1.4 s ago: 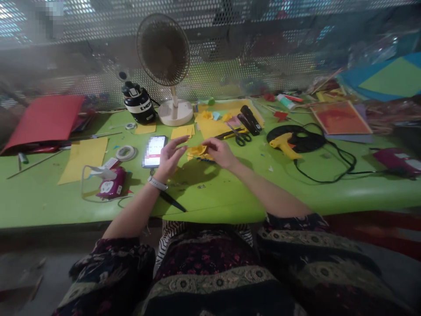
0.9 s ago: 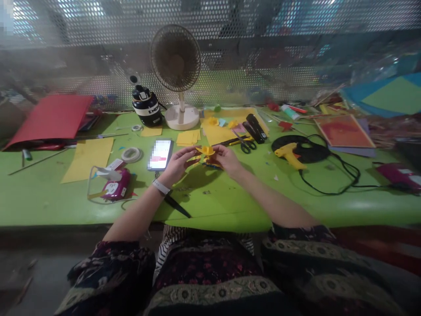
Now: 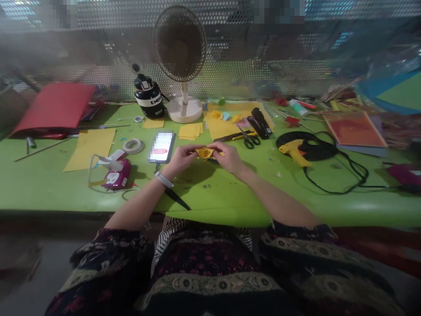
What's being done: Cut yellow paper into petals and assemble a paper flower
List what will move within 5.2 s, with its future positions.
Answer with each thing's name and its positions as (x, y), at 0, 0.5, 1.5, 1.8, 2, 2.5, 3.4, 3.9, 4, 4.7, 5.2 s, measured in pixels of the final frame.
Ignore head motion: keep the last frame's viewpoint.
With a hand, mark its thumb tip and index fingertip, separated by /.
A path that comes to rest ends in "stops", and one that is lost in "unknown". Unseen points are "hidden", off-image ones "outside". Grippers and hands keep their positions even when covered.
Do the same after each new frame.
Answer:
small yellow paper sheet: hidden hidden hidden hidden hidden (178, 176) (178, 176) (178, 176) (178, 176) (178, 176) (176, 167)
left hand: (201, 154)/(204, 149) (199, 154)/(205, 150) (197, 154)/(204, 150) (197, 152)/(203, 149) (197, 152)/(203, 147) (201, 158)/(207, 147) (201, 154)/(205, 157) (199, 150)/(200, 153) (201, 151)/(201, 154) (186, 153)/(185, 150) (178, 166)/(174, 163)
right hand: (211, 152)/(206, 150) (212, 152)/(204, 151) (209, 153)/(203, 151) (210, 153)/(202, 148) (209, 153)/(201, 148) (208, 156)/(200, 148) (211, 151)/(205, 151) (209, 150)/(207, 153) (209, 150)/(207, 154) (220, 143)/(217, 145) (246, 138)/(247, 138)

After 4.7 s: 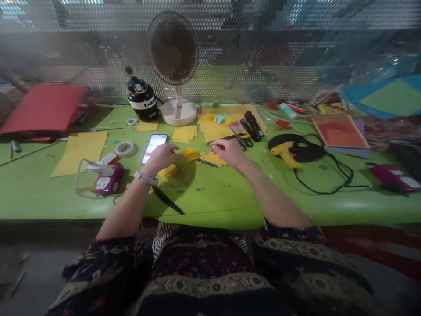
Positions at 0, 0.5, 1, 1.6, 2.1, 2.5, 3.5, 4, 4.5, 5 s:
small yellow paper sheet: (167, 172) (169, 170) (185, 159) (183, 150) (183, 146) (184, 150) (186, 156) stops
black scissors: (241, 140) (241, 140) (239, 139) (233, 139) (206, 154) (206, 161) stops
left hand: (180, 156)/(178, 152) (171, 169)/(168, 166) (189, 156)/(185, 158) (191, 150)/(191, 151) (188, 146)/(189, 146) (192, 151)/(192, 151) (192, 156)/(194, 157) stops
right hand: (213, 145)/(210, 147) (239, 139)/(239, 139) (241, 146)/(247, 141) (233, 141)/(235, 140) (207, 165)/(211, 157) (208, 173)/(208, 165) (210, 173)/(210, 168) stops

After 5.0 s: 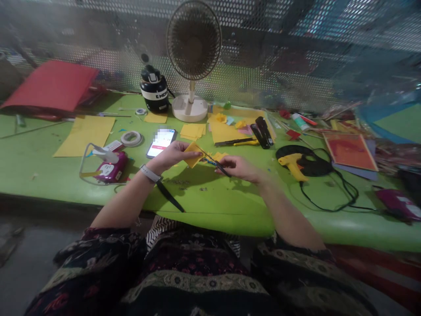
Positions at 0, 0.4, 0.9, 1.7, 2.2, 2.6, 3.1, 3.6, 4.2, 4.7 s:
small yellow paper sheet: (193, 155) (192, 155) (191, 154) (194, 156) (195, 156) (194, 157) (195, 158) (194, 159) (192, 163) (188, 172)
left hand: (200, 155)/(200, 156) (198, 155)/(198, 157) (196, 146)/(197, 150) (198, 149)/(199, 153) (198, 149)/(200, 153) (199, 150)/(199, 155) (200, 152)/(200, 156) (197, 147)/(202, 148) (193, 141)/(201, 153) (195, 145)/(200, 152)

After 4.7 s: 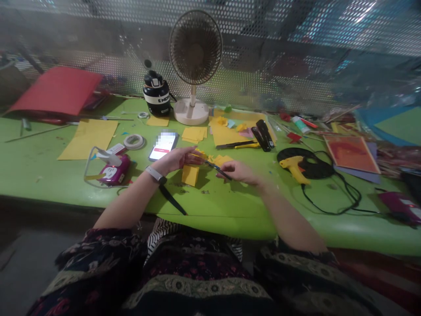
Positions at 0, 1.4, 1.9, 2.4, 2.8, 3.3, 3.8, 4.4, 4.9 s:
black scissors: (217, 169) (217, 165) (226, 164) (246, 163) stops
blue pen-shaped tool: hidden hidden hidden (221, 163) (221, 164) (223, 164) (226, 161) (228, 156) (234, 155)
thin yellow paper strip: (199, 158) (206, 159) (207, 161) (209, 161) (209, 162) (209, 162) (209, 162) (207, 161) (206, 154)
left hand: (197, 148)/(201, 155) (198, 158)/(202, 155) (201, 160)/(204, 157) (205, 162)/(208, 160) (205, 164)/(208, 162) (206, 167)/(207, 165) (204, 159)/(205, 158) (205, 157)/(209, 157) (209, 156)/(211, 161)
right hand: (215, 177)/(219, 177) (220, 163)/(219, 158) (227, 165)/(224, 168) (210, 167)/(213, 164) (209, 167)/(213, 170) (211, 165)/(212, 169) (213, 163)/(215, 167) (214, 161)/(217, 164) (219, 156)/(220, 163)

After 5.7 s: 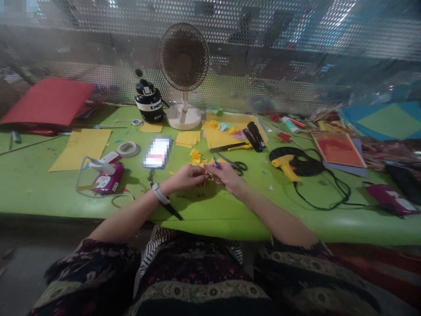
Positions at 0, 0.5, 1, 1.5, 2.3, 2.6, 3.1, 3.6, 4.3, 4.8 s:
blue pen-shaped tool: (217, 164) (232, 156) (233, 156) (216, 160) hidden hidden hidden hidden (209, 166) (209, 166)
thin yellow paper strip: (205, 176) (207, 173) (209, 168) (207, 163) (205, 159) (205, 159) (206, 162) (205, 162) (203, 165) (203, 168)
left hand: (209, 178)/(206, 184) (209, 173)/(209, 177) (207, 169)/(207, 172) (202, 159)/(202, 162) (203, 163)/(205, 162) (204, 163)/(205, 164) (204, 164)/(206, 164) (203, 164)/(203, 167) (202, 161)/(201, 164) (203, 164)/(201, 164)
right hand: (203, 167)/(210, 171) (217, 154)/(221, 159) (217, 154)/(223, 158) (214, 156)/(214, 167) (208, 164)/(214, 174) (207, 165)/(211, 174) (206, 167)/(207, 176) (205, 167)/(204, 175) (204, 169)/(201, 171) (205, 168)/(202, 167)

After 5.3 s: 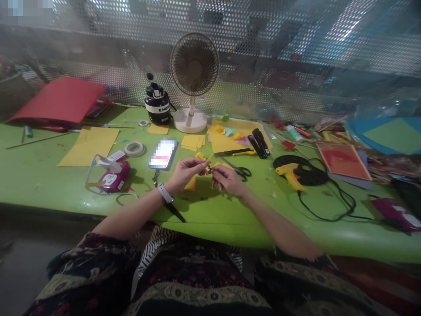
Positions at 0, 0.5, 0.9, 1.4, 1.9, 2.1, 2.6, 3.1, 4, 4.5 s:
left hand: (207, 166)/(207, 167) (207, 165)/(206, 167) (207, 166)/(204, 167) (207, 165)/(206, 165) (208, 168)/(206, 166) (208, 168)/(206, 167) (205, 164)/(202, 166) (201, 158)/(200, 159) (206, 162)/(205, 164) (201, 156)/(200, 160)

